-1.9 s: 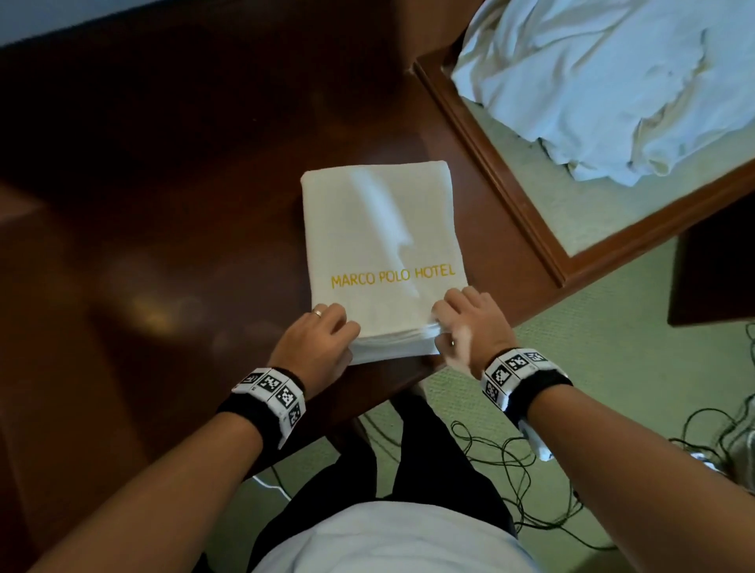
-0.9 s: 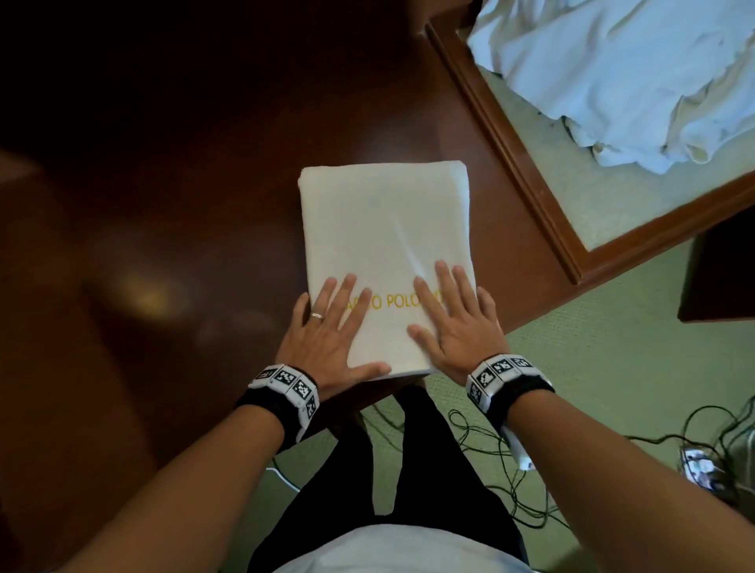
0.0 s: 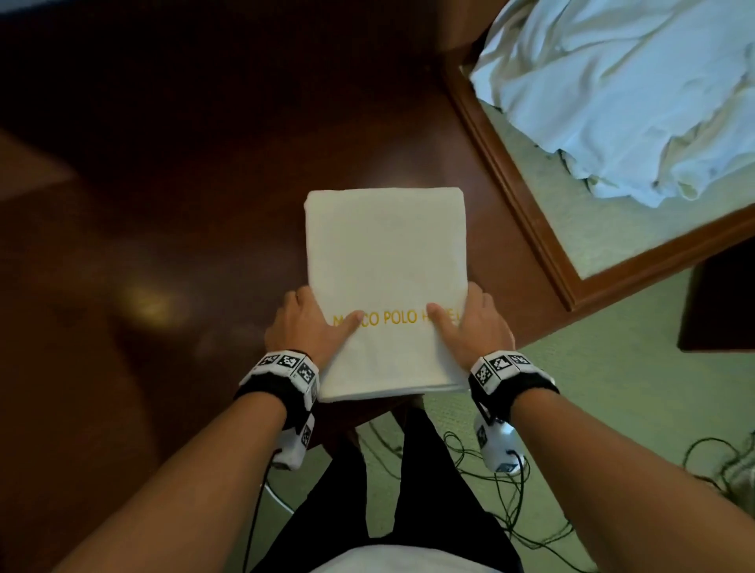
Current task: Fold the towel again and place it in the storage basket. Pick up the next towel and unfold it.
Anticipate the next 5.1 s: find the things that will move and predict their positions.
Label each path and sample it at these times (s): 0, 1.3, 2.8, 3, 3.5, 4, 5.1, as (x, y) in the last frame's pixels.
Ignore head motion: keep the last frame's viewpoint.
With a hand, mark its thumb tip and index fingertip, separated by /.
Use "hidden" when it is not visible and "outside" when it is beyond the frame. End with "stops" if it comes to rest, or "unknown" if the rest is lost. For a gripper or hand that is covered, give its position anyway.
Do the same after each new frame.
white hotel towel with gold lettering: (387, 289) outside outside outside outside outside outside
left hand: (361, 313)/(310, 302) outside outside outside outside outside outside
right hand: (432, 307)/(465, 295) outside outside outside outside outside outside

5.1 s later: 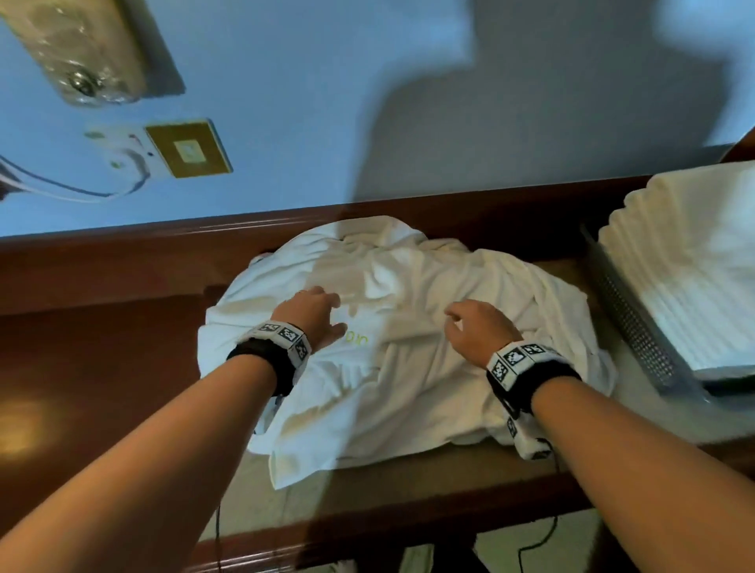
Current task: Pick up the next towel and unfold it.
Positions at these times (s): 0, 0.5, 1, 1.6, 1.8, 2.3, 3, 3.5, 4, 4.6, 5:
white hotel towel with gold lettering: (372, 360) (332, 368) (206, 322) outside outside outside outside outside outside hidden hidden
left hand: (344, 325)/(338, 308) (290, 299)/(296, 298) outside outside outside outside outside outside outside unknown
right hand: (450, 321)/(449, 317) (384, 315)/(388, 317) (351, 162)/(349, 170) outside outside outside outside (247, 241)/(258, 246) outside unknown

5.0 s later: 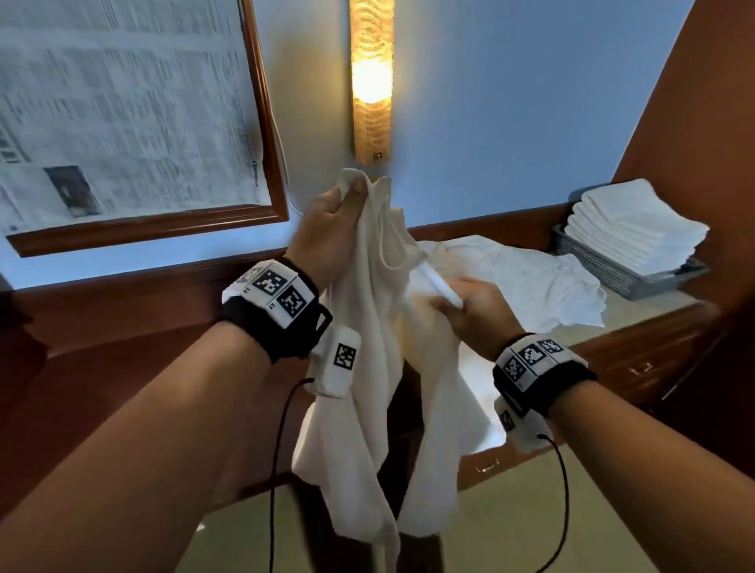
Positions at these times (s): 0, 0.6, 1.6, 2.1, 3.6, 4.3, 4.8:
white hotel towel with gold lettering: (380, 354) (354, 385) (499, 369) (475, 390) (285, 410) (207, 429) (165, 442)
left hand: (363, 176)/(383, 203) (327, 239)/(351, 263) (521, 156)/(525, 182) (406, 234)/(426, 228) (241, 262)/(234, 284) (168, 262)/(165, 285) (142, 237)/(148, 256)
right hand: (436, 299)/(446, 310) (365, 269)/(388, 286) (679, 305)/(656, 289) (513, 160)/(505, 168) (250, 250)/(265, 253) (201, 254)/(190, 273) (185, 286)/(179, 298)

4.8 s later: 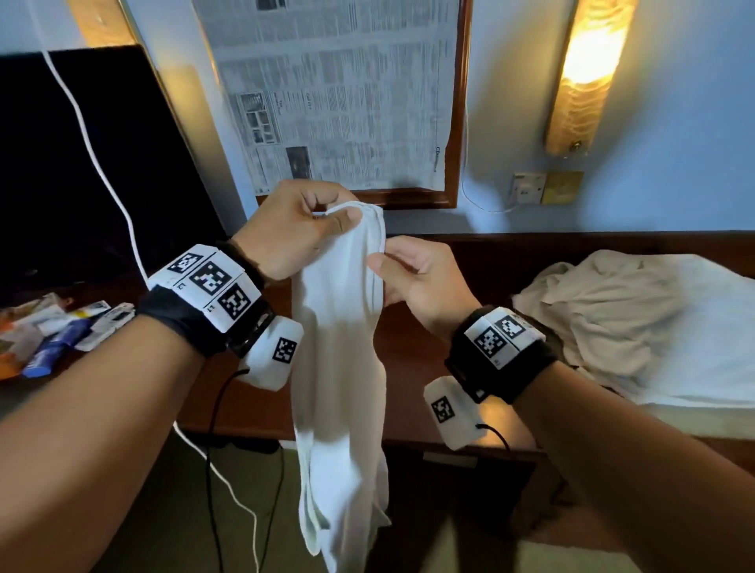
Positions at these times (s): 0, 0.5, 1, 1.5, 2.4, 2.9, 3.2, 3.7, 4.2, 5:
white hotel towel with gold lettering: (340, 378) (335, 362) (326, 352) (366, 388) (375, 373) (355, 412) (340, 407) (395, 380) (404, 432) (398, 364)
left hand: (356, 211)/(356, 227) (328, 207)/(337, 217) (229, 187)/(236, 204) (348, 249)/(352, 264) (295, 224)/(300, 237) (376, 293)/(381, 300) (367, 291)/(371, 302) (373, 346)/(367, 355) (424, 314)/(427, 319) (289, 351)/(288, 369)
right hand: (376, 256)/(369, 265) (353, 301)/(350, 310) (503, 401)/(497, 413) (426, 326)/(419, 326) (503, 464)/(514, 474) (433, 367)/(437, 339) (380, 300)/(384, 310) (419, 209)/(412, 214) (424, 356)/(419, 352) (464, 230)/(459, 239)

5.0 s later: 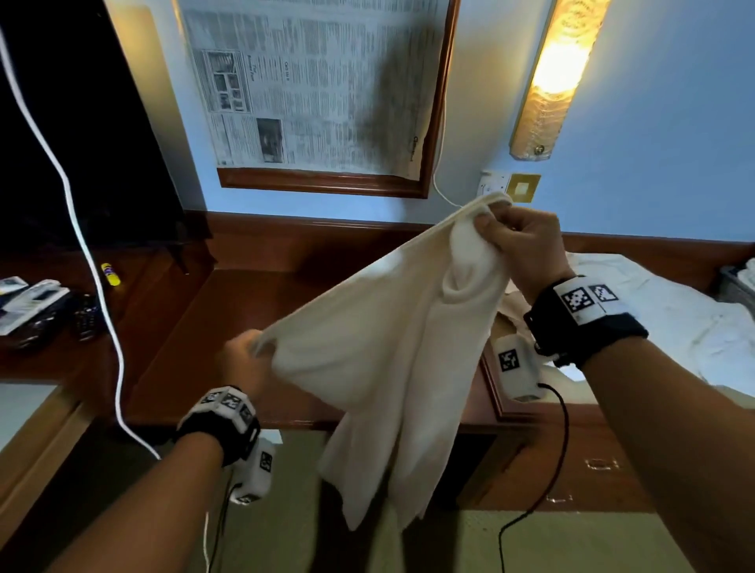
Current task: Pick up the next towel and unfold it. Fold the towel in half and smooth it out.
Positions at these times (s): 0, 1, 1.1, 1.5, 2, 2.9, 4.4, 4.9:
white hotel towel with gold lettering: (401, 343) (326, 447) (317, 439) (319, 400) (338, 319) (342, 347) (338, 330) (341, 339)
left hand: (280, 332)/(275, 351) (153, 363)/(152, 372) (141, 359)/(141, 363) (125, 312)/(149, 309) (204, 226)/(208, 227) (300, 327)/(288, 310) (281, 384)/(266, 367) (258, 445)/(273, 402)
right hand: (475, 213)/(472, 222) (527, 414)/(524, 405) (522, 404)/(519, 398) (513, 346)/(516, 326) (473, 245)/(473, 239) (397, 329)/(408, 314) (414, 383)/(428, 372) (425, 439)/(406, 401)

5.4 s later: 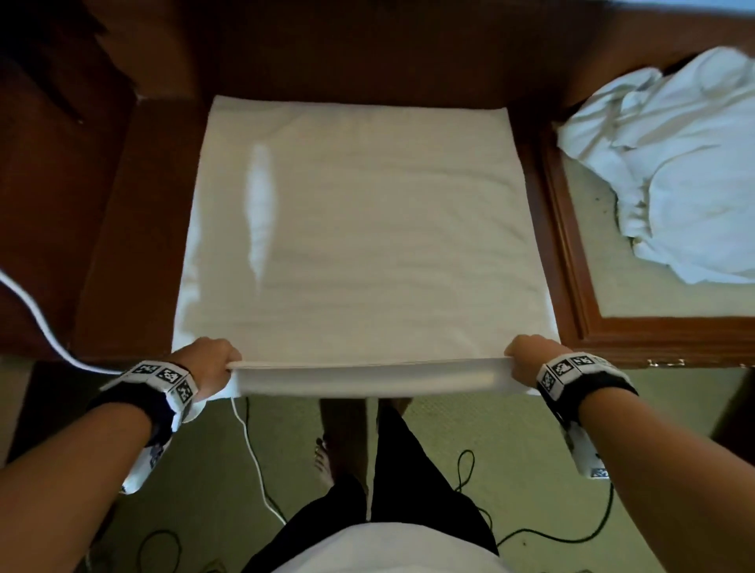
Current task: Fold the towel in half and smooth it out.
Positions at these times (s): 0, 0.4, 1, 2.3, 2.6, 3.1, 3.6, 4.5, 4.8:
white hotel towel with gold lettering: (366, 246) (368, 231) (366, 211) (362, 228) (365, 228) (361, 230) (362, 240) (371, 262) (367, 280)
left hand: (217, 365)/(222, 381) (199, 264)/(209, 276) (246, 225)/(243, 195) (358, 291)/(354, 257) (254, 262)/(241, 233) (282, 179)/(273, 180) (278, 153)/(284, 128) (247, 226)/(243, 217) (266, 343)/(264, 317)
right hand: (518, 364)/(509, 362) (536, 262)/(525, 268) (481, 207)/(482, 185) (407, 275)/(413, 244) (406, 274)/(411, 241) (437, 192)/(438, 183) (460, 147)/(455, 124) (517, 215)/(521, 220) (514, 336)/(511, 322)

